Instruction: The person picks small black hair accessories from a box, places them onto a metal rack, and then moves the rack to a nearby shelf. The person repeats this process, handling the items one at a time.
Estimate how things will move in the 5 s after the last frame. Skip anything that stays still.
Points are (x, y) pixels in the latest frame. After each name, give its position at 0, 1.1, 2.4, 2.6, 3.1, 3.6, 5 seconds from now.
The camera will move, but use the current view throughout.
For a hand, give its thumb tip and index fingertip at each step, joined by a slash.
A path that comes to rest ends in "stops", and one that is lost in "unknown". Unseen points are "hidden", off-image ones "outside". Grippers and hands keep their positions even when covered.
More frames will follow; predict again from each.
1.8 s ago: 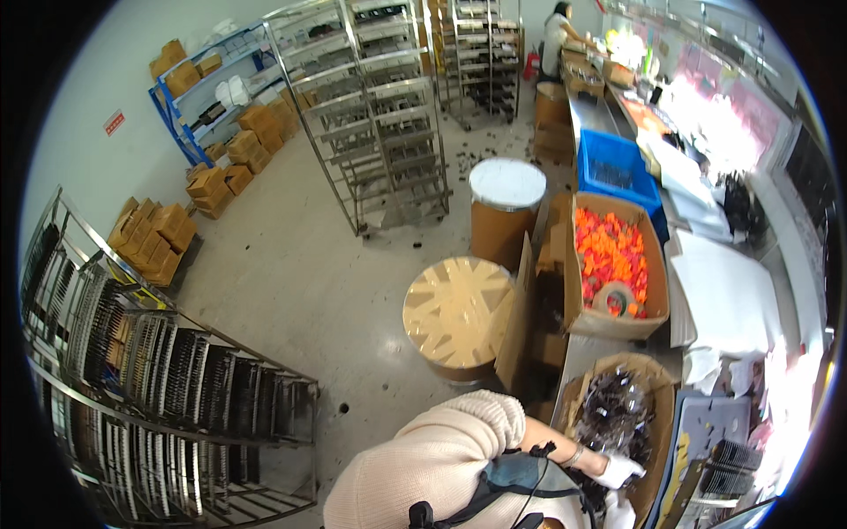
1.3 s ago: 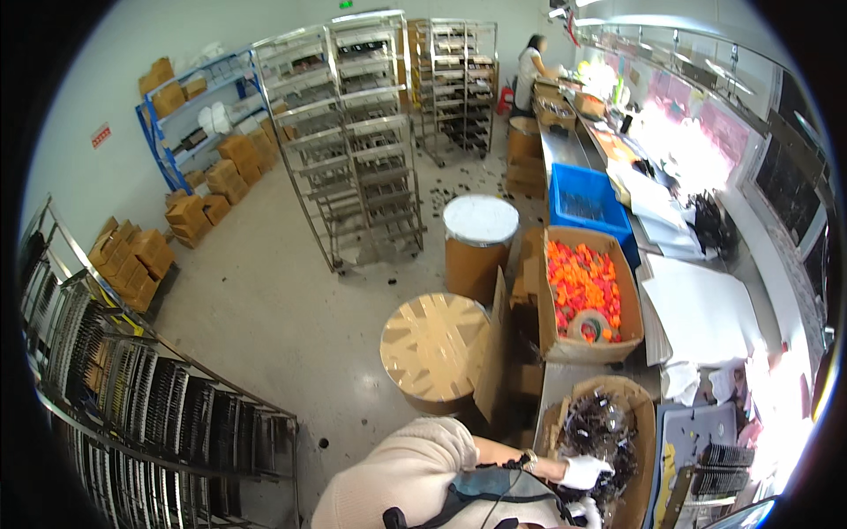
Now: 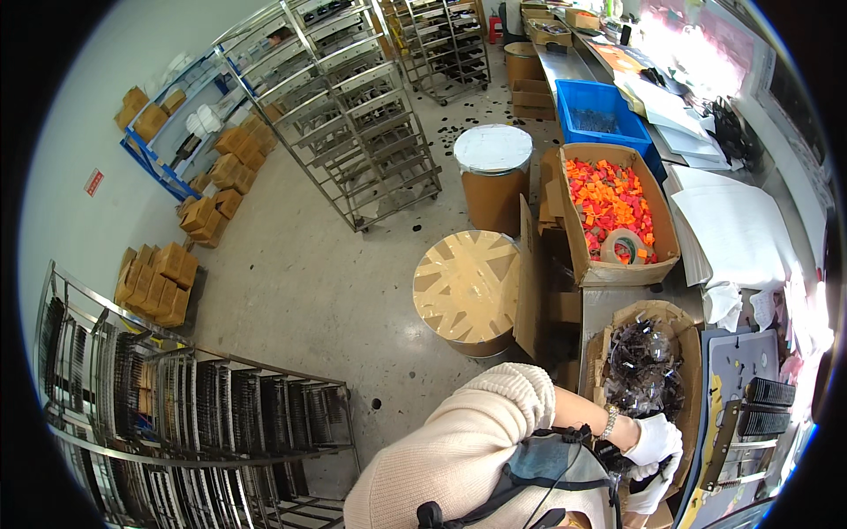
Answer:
stack of dark lenses: hidden hidden (661, 418) (657, 423) (650, 472) outside hidden
stack of dark lenses: hidden hidden (653, 479) (658, 465) outside outside hidden
left hand: (659, 458)/(666, 449) (644, 442)/(680, 411) (687, 393)/(674, 425) (658, 435)/(664, 437) (649, 482)/(650, 488) outside (621, 447)/(628, 439)
right hand: (678, 454)/(658, 466) (681, 424)/(653, 436) (676, 463)/(672, 459) (668, 453)/(664, 448) outside outside (635, 424)/(632, 420)

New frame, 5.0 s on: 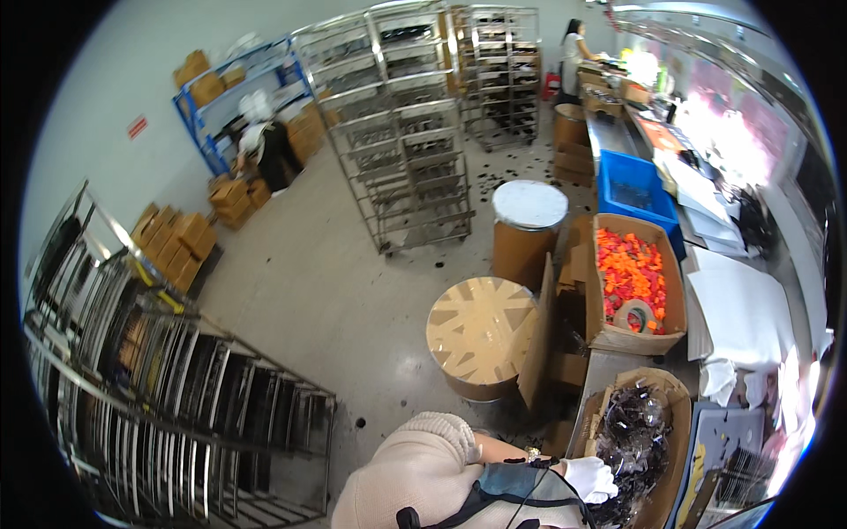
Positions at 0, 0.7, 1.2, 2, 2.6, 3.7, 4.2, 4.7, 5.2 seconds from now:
stack of dark lenses: (740, 461) (740, 461) (740, 461) (737, 468) (733, 473) (730, 465) (713, 438) (582, 439) hidden
left hand: (602, 498)/(609, 492) (615, 489)/(631, 484) (683, 442)/(687, 446) (718, 470)/(725, 473) (718, 469)/(724, 472) (726, 471)/(730, 478) (703, 451)/(709, 453) (610, 432)/(598, 440) (581, 454)/(578, 454)
right hand: (617, 480)/(615, 476) outside outside (710, 483)/(718, 485) (712, 483)/(727, 485) (718, 485)/(731, 479) (720, 479)/(721, 479) (732, 477)/(729, 476) (739, 472)/(740, 468)

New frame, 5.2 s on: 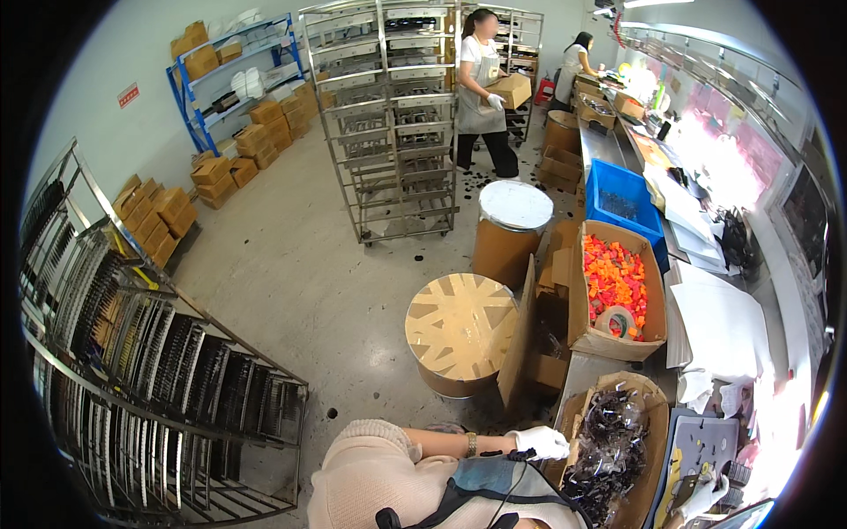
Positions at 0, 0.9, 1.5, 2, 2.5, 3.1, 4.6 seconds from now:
left hand: (564, 454)/(560, 453) (573, 505)/(571, 501) outside outside outside outside (634, 525)/(640, 526)
right hand: (715, 478)/(717, 474) (594, 487)/(584, 478) outside outside outside outside outside

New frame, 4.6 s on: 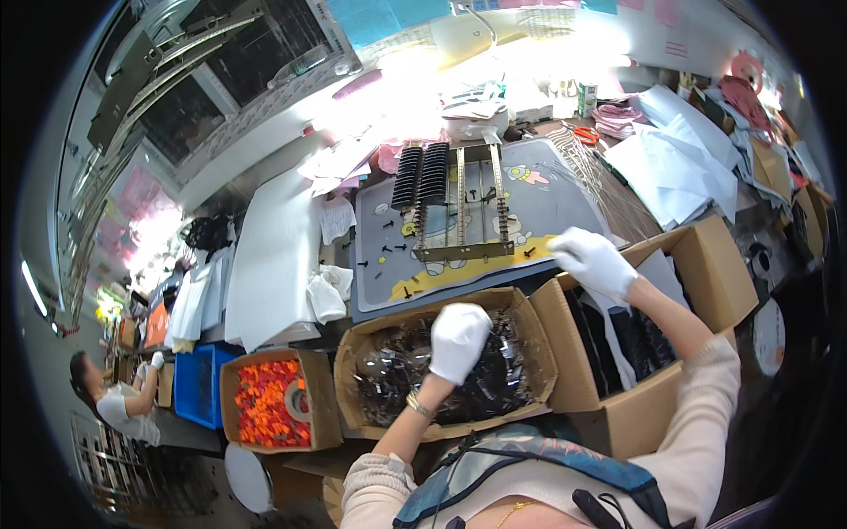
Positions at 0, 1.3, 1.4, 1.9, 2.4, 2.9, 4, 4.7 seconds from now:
stack of dark lenses: (404, 189) (439, 188) (438, 188) (452, 195) (444, 192) (420, 186) (387, 237) (471, 362)
stack of dark lenses: (433, 184) (445, 188) (445, 189) (466, 188) (460, 187) (438, 179) (453, 305) (532, 343)
left hand: (486, 321)/(486, 311) (436, 211)/(438, 202) (439, 211)/(441, 201) (454, 207)/(446, 187) (442, 204)/(444, 182) (422, 189)/(423, 190) (396, 233)/(393, 240) (498, 363)/(490, 335)
right hand: (559, 257)/(554, 248) (449, 209)/(437, 179) (451, 208)/(438, 177) (461, 208)/(454, 179) (460, 195)/(441, 175) (428, 186)/(428, 181) (436, 288)/(428, 288) (503, 337)/(512, 338)

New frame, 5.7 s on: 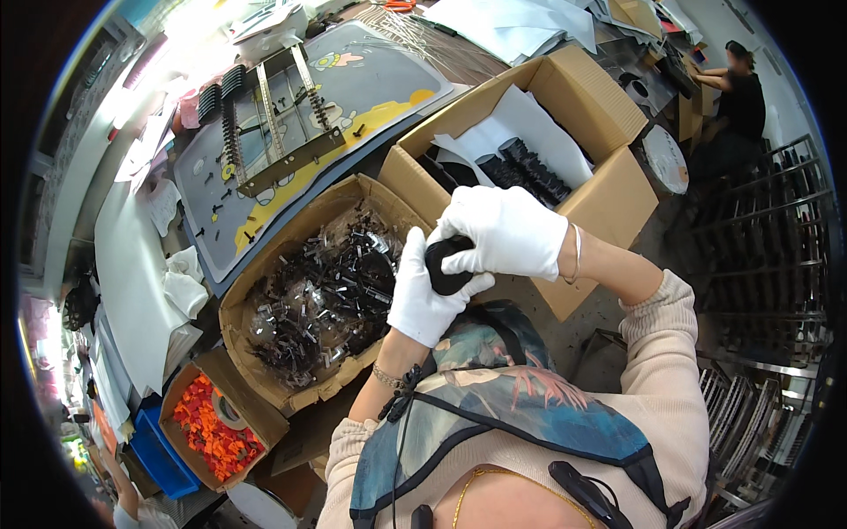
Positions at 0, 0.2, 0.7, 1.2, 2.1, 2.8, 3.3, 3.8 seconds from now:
stack of dark lenses: (447, 266) (467, 264) (467, 267) (453, 269) (433, 263) (486, 244) (471, 163) (464, 169)
stack of dark lenses: (474, 239) hidden hidden hidden hidden (546, 188) (494, 131) (491, 150)
left hand: (414, 229)/(452, 227) (435, 223)/(484, 223) (446, 224)/(471, 225) (414, 231)/(464, 219) (389, 245)/(422, 228) (485, 204)/(504, 219) (472, 148)/(463, 145) (471, 155)/(465, 162)
right hand: (453, 269)/(453, 240) (472, 237)/(484, 233) (482, 284)/(465, 243) (475, 290)/(456, 246) (433, 279)/(453, 245) (529, 191)/(511, 175) (489, 139)/(484, 134) (477, 140)/(472, 147)

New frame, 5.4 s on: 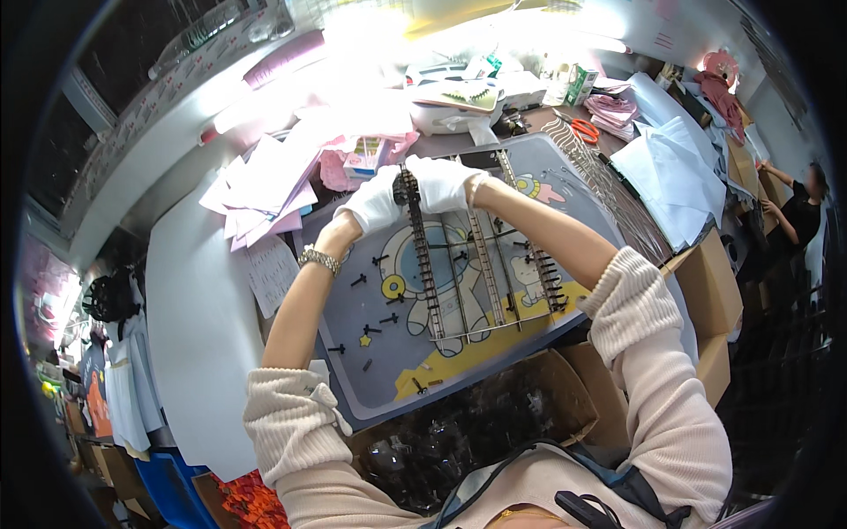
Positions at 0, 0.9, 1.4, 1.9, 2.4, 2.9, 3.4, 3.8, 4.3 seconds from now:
stack of dark lenses: (398, 189) (400, 176) (360, 228) (495, 445) (584, 365) (622, 319) (608, 327) stops
stack of dark lenses: (414, 186) (417, 167) (507, 229) (552, 456) (616, 429) (638, 302) (639, 324) (633, 324) (640, 318)
left hand: (397, 194)/(405, 182) (394, 186)/(396, 170) (364, 202)/(364, 197) (510, 422)/(509, 415) (485, 432)/(462, 420) (629, 299)/(616, 299) (609, 312)/(600, 315) (609, 317)/(597, 314) (611, 311)/(608, 307)
right hand: (412, 199)/(412, 182) (411, 167)/(403, 159) (489, 215)/(456, 205) (515, 430)/(515, 431) (598, 403)/(583, 412) (624, 301)/(617, 292) (625, 315)/(621, 314) (618, 310)/(612, 311) (633, 301)/(624, 299)

